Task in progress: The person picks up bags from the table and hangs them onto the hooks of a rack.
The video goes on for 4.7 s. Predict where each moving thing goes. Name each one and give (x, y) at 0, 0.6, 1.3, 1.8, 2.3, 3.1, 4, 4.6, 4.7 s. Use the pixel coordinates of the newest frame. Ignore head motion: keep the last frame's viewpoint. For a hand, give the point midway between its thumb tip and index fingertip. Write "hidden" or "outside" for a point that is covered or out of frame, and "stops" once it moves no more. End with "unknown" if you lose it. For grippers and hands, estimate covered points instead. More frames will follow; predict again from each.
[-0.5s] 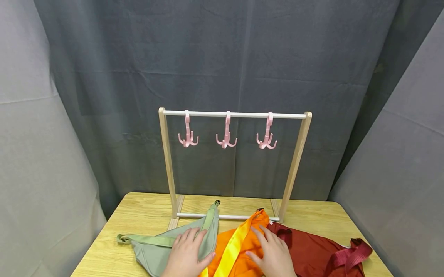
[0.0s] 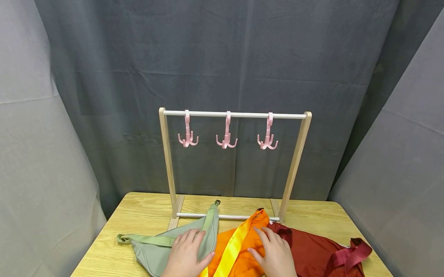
left hand: (218, 239) (216, 240) (213, 239) (207, 239) (199, 238) (193, 242) (188, 245) stops
right hand: (256, 236) (256, 236) (254, 236) (251, 236) (246, 237) (239, 239) stops

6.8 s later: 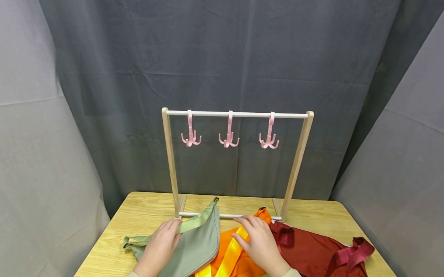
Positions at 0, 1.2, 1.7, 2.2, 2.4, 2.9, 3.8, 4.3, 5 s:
sage green waist bag: (182, 250) (183, 252) (184, 252) (188, 252) (189, 252) (190, 251) stops
left hand: (191, 227) (197, 225) (199, 225) (204, 225) (206, 225) (208, 226) (207, 228) (204, 227) (203, 227)
right hand: (239, 225) (222, 221) (216, 222) (212, 222) (211, 222) (210, 222) (216, 221) (218, 219) (223, 220)

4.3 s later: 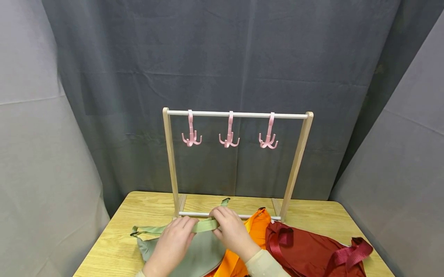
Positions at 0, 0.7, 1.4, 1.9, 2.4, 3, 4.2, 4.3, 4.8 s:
left hand: (205, 226) (203, 227) (201, 227) (203, 226) (203, 224) (203, 224) (201, 219) stops
right hand: (218, 219) (223, 219) (225, 219) (228, 218) (228, 218) (229, 218) (232, 210) stops

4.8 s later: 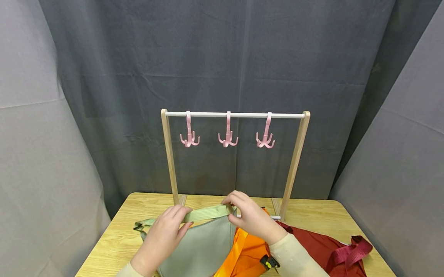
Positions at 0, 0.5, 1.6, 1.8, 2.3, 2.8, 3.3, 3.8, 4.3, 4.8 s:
left hand: (200, 216) (199, 214) (199, 208) (200, 207) (197, 202) (197, 200) (197, 195) (198, 190) (199, 185) (197, 182)
right hand: (231, 208) (231, 206) (231, 201) (232, 199) (231, 195) (232, 193) (233, 189) (234, 185) (233, 183) (234, 180)

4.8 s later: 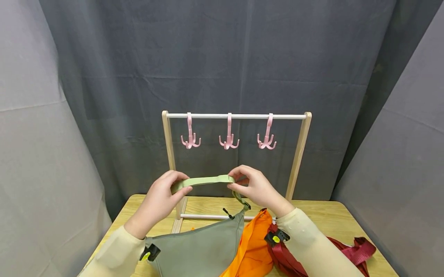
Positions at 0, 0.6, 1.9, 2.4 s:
left hand: (198, 184) (197, 180) (194, 173) (193, 167)
right hand: (235, 182) (234, 177) (233, 171) (231, 168)

